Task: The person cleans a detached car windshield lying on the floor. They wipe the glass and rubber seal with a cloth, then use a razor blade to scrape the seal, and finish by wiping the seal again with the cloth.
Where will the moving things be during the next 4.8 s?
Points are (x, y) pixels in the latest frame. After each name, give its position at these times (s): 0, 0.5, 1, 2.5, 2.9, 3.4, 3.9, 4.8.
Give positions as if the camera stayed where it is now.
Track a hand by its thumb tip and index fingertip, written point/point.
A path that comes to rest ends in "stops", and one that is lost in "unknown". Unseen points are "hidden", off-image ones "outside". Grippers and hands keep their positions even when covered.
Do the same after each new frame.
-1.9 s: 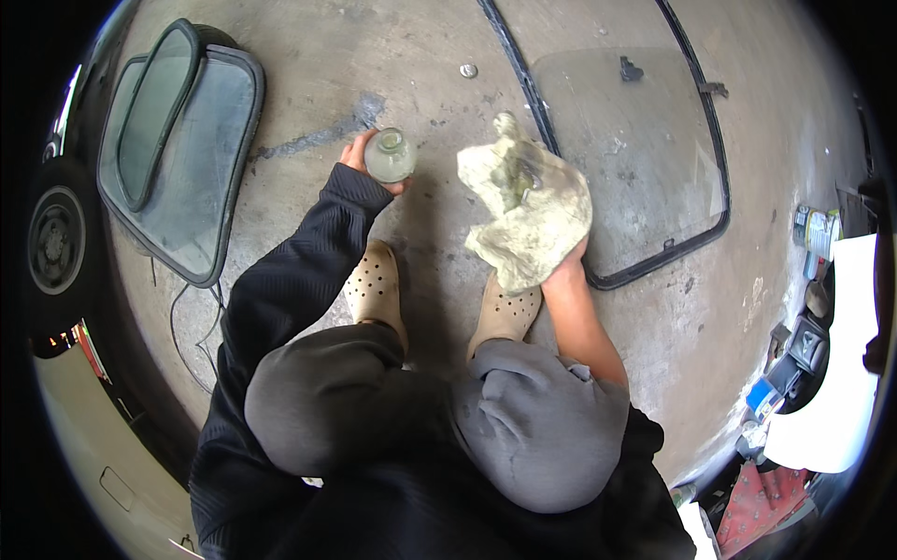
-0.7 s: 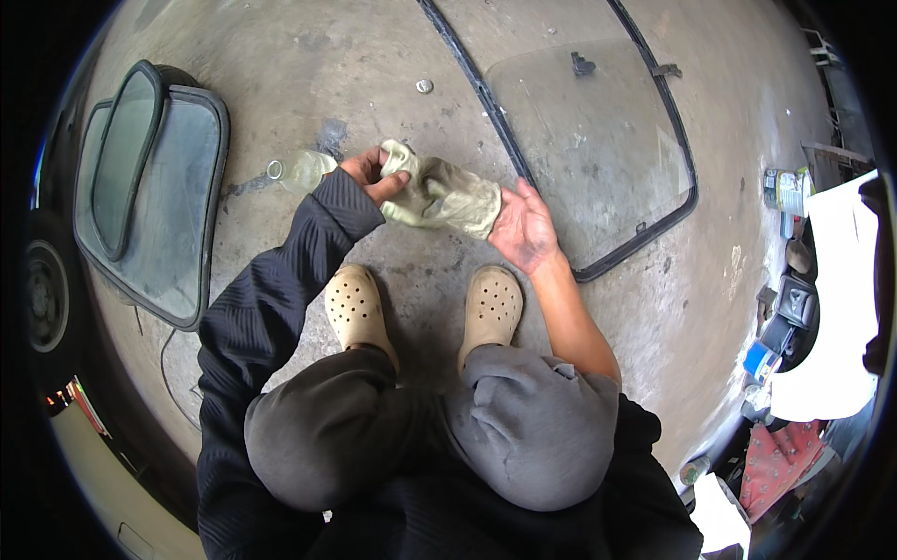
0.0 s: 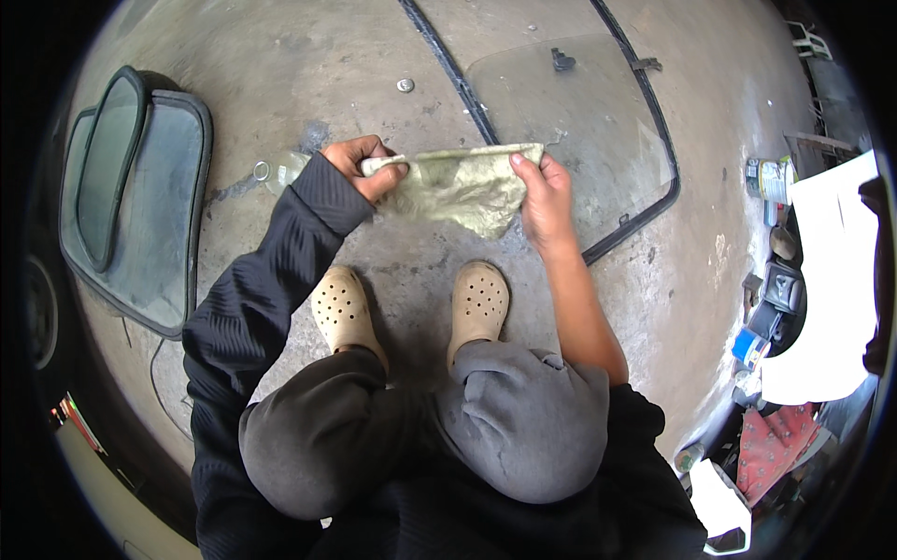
stained pale yellow cloth: (454, 186) (477, 199) (630, 311) (538, 240) (508, 128) (503, 148) (507, 152) (515, 199)
left hand: (404, 168)/(383, 171) (448, 225)/(449, 199) (424, 131)/(417, 109) (486, 216)/(491, 213) (496, 222)/(499, 219) (508, 233)/(511, 230) (524, 247)/(524, 246) (516, 250)/(513, 250)
right hand: (512, 158)/(505, 162) (475, 197)/(480, 176) (672, 288)/(668, 274) (530, 235)/(545, 234) (501, 119)/(517, 119) (486, 139)/(504, 138) (494, 143)/(506, 141) (504, 191)/(516, 189)

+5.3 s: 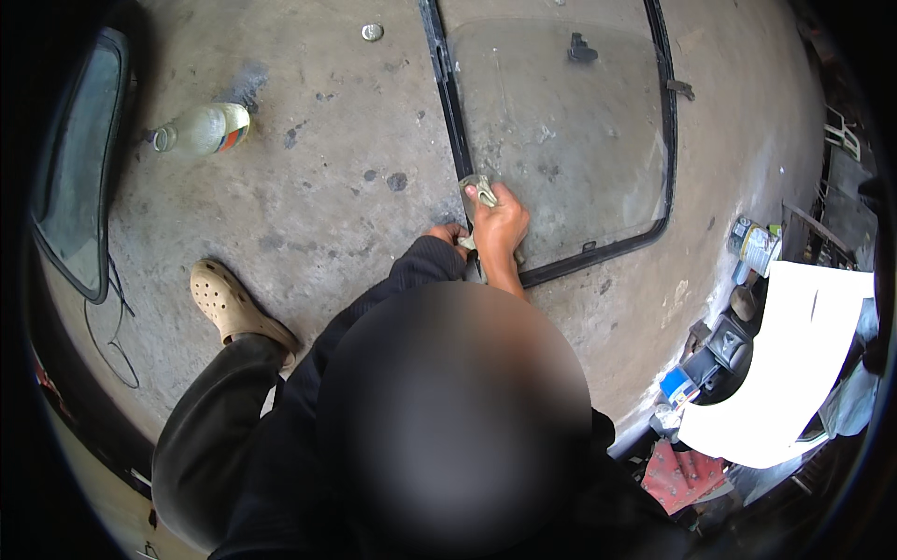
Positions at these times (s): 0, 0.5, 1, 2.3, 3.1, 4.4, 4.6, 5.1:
stained pale yellow cloth: (481, 196) (470, 150) (458, 66) (445, 117) (473, 168) outside (438, 33) outside
left hand: (467, 242)/(466, 241) (459, 246)/(463, 247) (473, 253)/(470, 250) (462, 231)/(459, 229) (476, 252)/(471, 251) (489, 252)/(482, 250) (481, 254)/(474, 253) (490, 249)/(483, 247)
right hand: (468, 185)/(485, 190) (456, 139)/(471, 142) (447, 55)/(463, 57) (443, 112)/(454, 115) (465, 150)/(481, 160) outside (433, 27)/(449, 26) outside

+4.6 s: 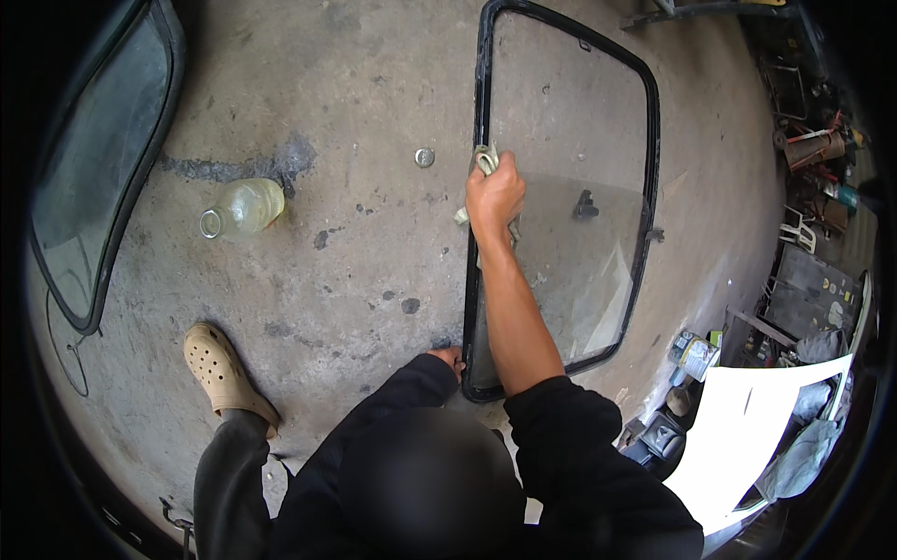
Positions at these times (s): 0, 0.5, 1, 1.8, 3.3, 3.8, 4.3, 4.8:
stained pale yellow cloth: (482, 169) (502, 125) (495, 141) (483, 168) (513, 81) (508, 65) (501, 71) (513, 23)
left hand: (461, 365)/(455, 362) (470, 361)/(463, 357) (466, 359)/(457, 355) (460, 367)/(453, 366) (474, 367)/(466, 366) stops
right hand: (480, 162)/(494, 165) (500, 125)/(515, 123) (490, 135)/(508, 136) (479, 163)/(496, 158) (511, 75)/(525, 71) (506, 55)/(520, 57) (492, 57)/(511, 57) (506, 7)/(524, 9)

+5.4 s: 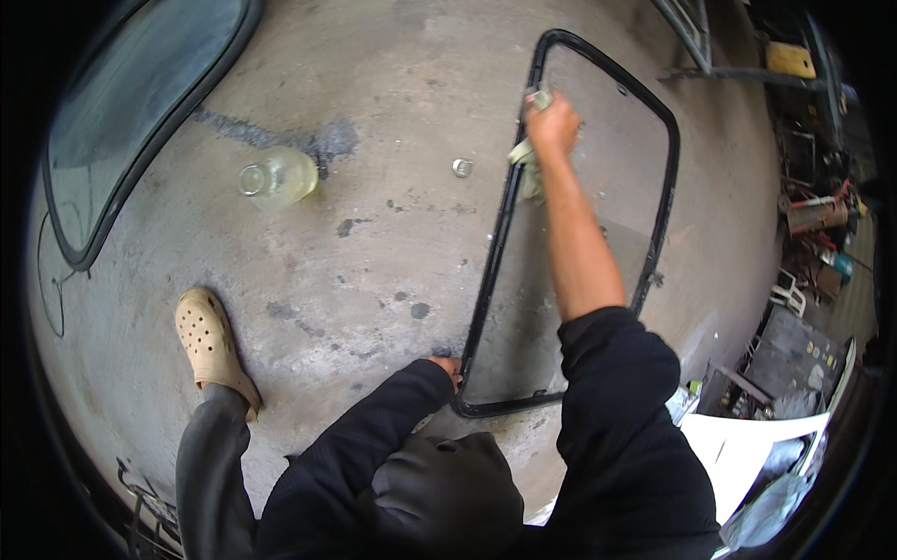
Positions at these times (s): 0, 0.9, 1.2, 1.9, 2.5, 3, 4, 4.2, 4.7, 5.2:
stained pale yellow cloth: (535, 115) (492, 315) (503, 265) (483, 300) (452, 380) (452, 404) (456, 367) (448, 400) (472, 435) (502, 473)
left hand: (460, 376)/(451, 375) (449, 370)/(444, 366) (451, 369)/(448, 366) (445, 316)/(435, 309) (455, 289)/(451, 288) (458, 296)/(454, 292) (455, 294)/(452, 290) (457, 296)/(451, 294) (444, 327)/(423, 324) (520, 449)/(544, 429)
right hand: (529, 98)/(547, 95) (477, 307)/(486, 309) (495, 254)/(508, 251) (483, 299)/(491, 306) (454, 378)/(460, 380) (449, 403)/(458, 398) (454, 372)/(465, 367) (443, 406)/(454, 398) (489, 416)/(487, 417) (526, 458)/(506, 463)

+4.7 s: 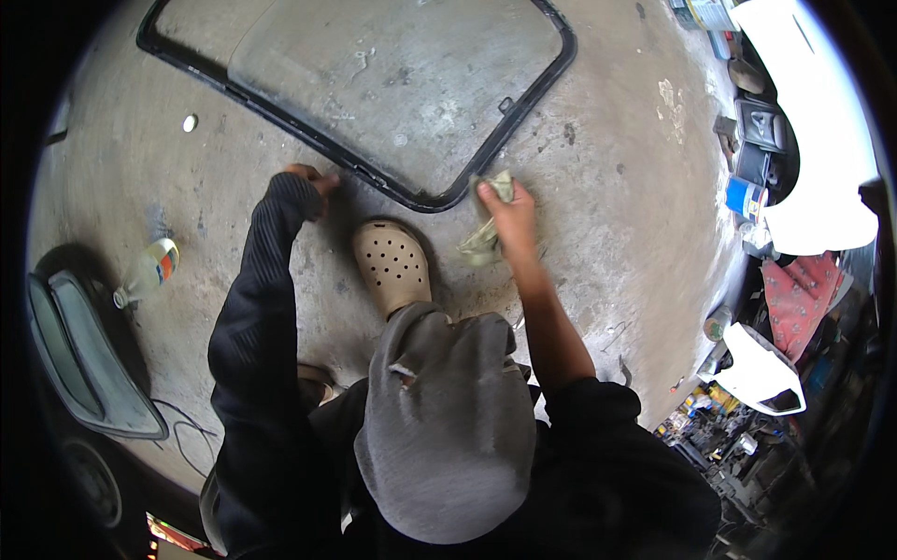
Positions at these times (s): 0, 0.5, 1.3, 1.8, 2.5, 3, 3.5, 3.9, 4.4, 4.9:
stained pale yellow cloth: (489, 217) (513, 230) (523, 148) (524, 258) (528, 162) (538, 140) (528, 146) (509, 154) (552, 99) (574, 91)
car window glass with black frame: (367, 56) (367, 56) (367, 56) (367, 56) (367, 56) (367, 56) (367, 56) (367, 56) (367, 56) (379, 15)
left hand: (336, 176)/(325, 194) (482, 184)/(480, 136) (542, 158)/(525, 133) (432, 240)/(422, 234) (364, 172)/(350, 174) (364, 178)/(351, 181) (364, 186)/(352, 180) (361, 192)/(350, 182) stops
right hand: (477, 183)/(485, 185) (522, 186)/(502, 215) (556, 224)/(525, 209) (498, 235)/(507, 222) (490, 140)/(502, 159) (512, 117)/(519, 141) (493, 135)/(517, 148) (470, 152)/(494, 154) (522, 97)/(540, 111) (549, 82)/(566, 95)

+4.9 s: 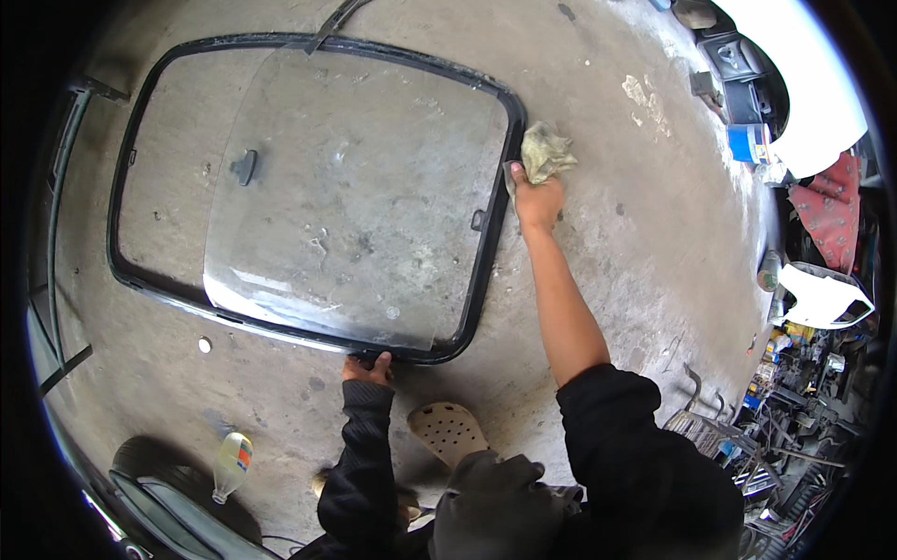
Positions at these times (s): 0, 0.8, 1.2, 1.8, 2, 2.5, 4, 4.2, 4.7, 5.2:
stained pale yellow cloth: (542, 153) (552, 81) (508, 56) (527, 156) (516, 195) (534, 234) (580, 260) (552, 250) (482, 257) (457, 261)
car window glass with black frame: (307, 193) (305, 195) (302, 190) (276, 237) (276, 247) (258, 309) (300, 343) (300, 343) (310, 320) (311, 307)
left hand: (386, 353)/(370, 344) (392, 351)/(375, 339) (391, 341)/(373, 333) (324, 404)/(311, 392) (305, 405)/(294, 399) (250, 416)/(246, 413) (532, 256)/(535, 250) (452, 296)/(448, 299) (481, 341)/(466, 329) (458, 348)/(453, 331)
right hand: (514, 156)/(537, 158) (521, 95)/(541, 97) (497, 70)/(526, 75) (514, 171)/(523, 172) (503, 213)/(512, 212) (526, 254)/(529, 243) (571, 279)/(561, 231) (548, 240)/(525, 239) (486, 261)/(477, 248) (467, 275)/(446, 240)

